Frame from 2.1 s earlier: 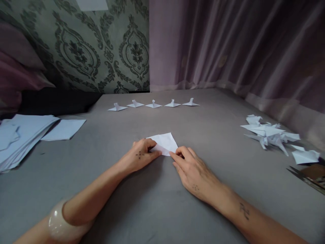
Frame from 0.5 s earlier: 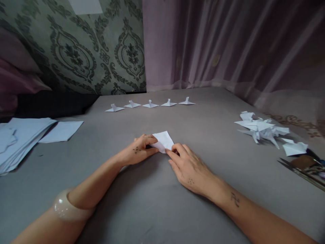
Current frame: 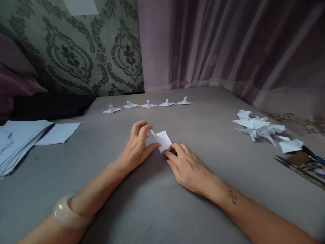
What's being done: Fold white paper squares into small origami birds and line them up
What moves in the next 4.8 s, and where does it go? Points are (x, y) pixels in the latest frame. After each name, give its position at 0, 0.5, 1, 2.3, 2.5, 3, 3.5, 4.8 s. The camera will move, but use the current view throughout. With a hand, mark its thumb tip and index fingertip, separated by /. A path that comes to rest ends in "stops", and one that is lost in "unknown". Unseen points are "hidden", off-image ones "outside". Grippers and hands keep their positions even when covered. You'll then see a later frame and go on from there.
left hand: (159, 144)/(155, 130) (161, 151)/(166, 151) (162, 155)/(168, 155) (165, 163)/(164, 163) (161, 161)/(160, 161) (155, 143)/(153, 148) (153, 145)/(152, 125) (165, 149)/(164, 152)
right hand: (171, 161)/(163, 155) (177, 161)/(166, 160) (187, 156)/(176, 158) (170, 163)/(163, 158) (169, 164)/(164, 155) (176, 153)/(176, 155) (170, 148)/(169, 148) (180, 150)/(176, 151)

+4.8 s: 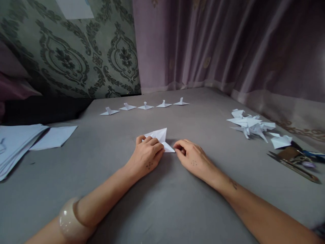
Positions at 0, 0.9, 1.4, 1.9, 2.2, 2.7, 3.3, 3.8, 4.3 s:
left hand: (163, 149)/(162, 152) (164, 148)/(163, 151) (164, 148)/(162, 151) (164, 150)/(171, 153) (159, 151)/(172, 152) (152, 151)/(156, 150) (149, 145)/(155, 148) (150, 140)/(158, 141) (153, 146)/(155, 146)
right hand: (178, 150)/(174, 151) (176, 149)/(175, 153) (175, 151)/(175, 153) (182, 153)/(180, 154) (180, 149)/(177, 152) (176, 157)/(169, 158) (174, 159)/(170, 159) (172, 160)/(167, 156) (168, 159)/(165, 151)

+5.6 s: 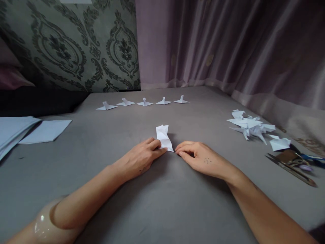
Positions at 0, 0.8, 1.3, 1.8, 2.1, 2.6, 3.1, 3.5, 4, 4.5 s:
partly folded white origami paper: (164, 139) (164, 139) (159, 137) (163, 146) (162, 142) (160, 144) stops
left hand: (157, 154)/(169, 151) (155, 153)/(170, 148) (154, 144)/(158, 137) (158, 154)/(158, 159) (157, 152)/(157, 158) (161, 155)/(158, 161) (160, 149)/(159, 153) (160, 149)/(160, 153) (159, 150)/(160, 154) (154, 155)/(154, 152)
right hand: (182, 153)/(178, 161) (180, 146)/(174, 145) (172, 146)/(169, 148) (178, 151)/(171, 153) (176, 152)/(173, 157) (173, 154)/(171, 156) (176, 150)/(175, 153) (177, 154)/(168, 156) (180, 156)/(172, 160) (174, 161)/(165, 162)

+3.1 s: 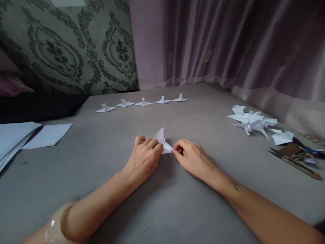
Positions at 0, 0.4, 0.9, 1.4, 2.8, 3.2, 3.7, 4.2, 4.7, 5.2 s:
left hand: (160, 149)/(160, 153) (160, 149)/(161, 152) (160, 149)/(160, 153) (155, 155)/(155, 151) (157, 148)/(159, 144) (160, 154)/(166, 155) (161, 161)/(172, 153) (160, 157)/(172, 153) (153, 146)/(160, 132) (163, 153)/(162, 155)
right hand: (177, 149)/(176, 152) (178, 153)/(169, 155) (181, 155)/(174, 159) (175, 160)/(166, 161) (173, 161)/(166, 159) (184, 154)/(173, 159) (188, 153)/(179, 157) (181, 148)/(175, 150) (174, 147)/(171, 150) (176, 151)/(175, 153)

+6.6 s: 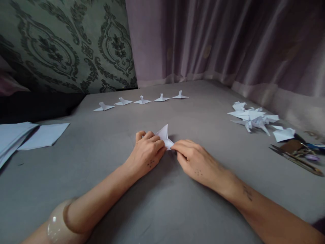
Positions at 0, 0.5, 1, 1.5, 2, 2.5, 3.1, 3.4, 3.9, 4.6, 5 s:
partly folded white origami paper: (164, 138) (163, 138) (162, 138) (166, 138) (166, 138) (166, 138) (163, 139) (162, 139) (162, 138) (170, 137) (170, 138)
left hand: (166, 146)/(162, 151) (150, 146)/(157, 146) (157, 145)/(155, 142) (161, 151)/(167, 148) (163, 156)/(171, 152) (162, 158)/(175, 150) (159, 146)/(156, 144) (158, 132)/(153, 139) (159, 138)/(152, 138) (159, 141)/(163, 135) (161, 143)/(164, 137)
right hand: (184, 152)/(173, 154) (181, 156)/(166, 153) (179, 156)/(165, 150) (181, 157)/(170, 158) (193, 155)/(180, 161) (195, 153)/(183, 157) (179, 149)/(168, 143) (172, 158)/(164, 157) (173, 148)/(163, 144) (189, 140)/(174, 140) (189, 140)/(175, 140)

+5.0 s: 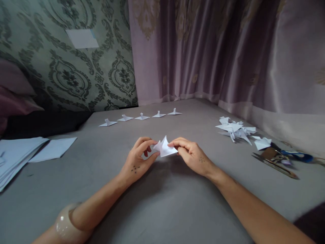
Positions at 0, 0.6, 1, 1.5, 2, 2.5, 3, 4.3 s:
partly folded white origami paper: (164, 147) (164, 144) (157, 147) (161, 148) (162, 147) (157, 146) (156, 151) (161, 147)
left hand: (157, 152)/(159, 146) (153, 150)/(161, 146) (151, 142)/(157, 142) (157, 146)/(161, 146) (156, 146)/(161, 147) (152, 143)/(156, 143) (153, 143)/(157, 145) (159, 150)/(163, 147)
right hand: (179, 148)/(168, 149) (181, 145)/(170, 144) (173, 148)/(170, 139) (164, 153)/(161, 151) (168, 148)/(163, 151) (166, 150)/(165, 149) (161, 153)/(160, 154) (166, 147)/(161, 148)

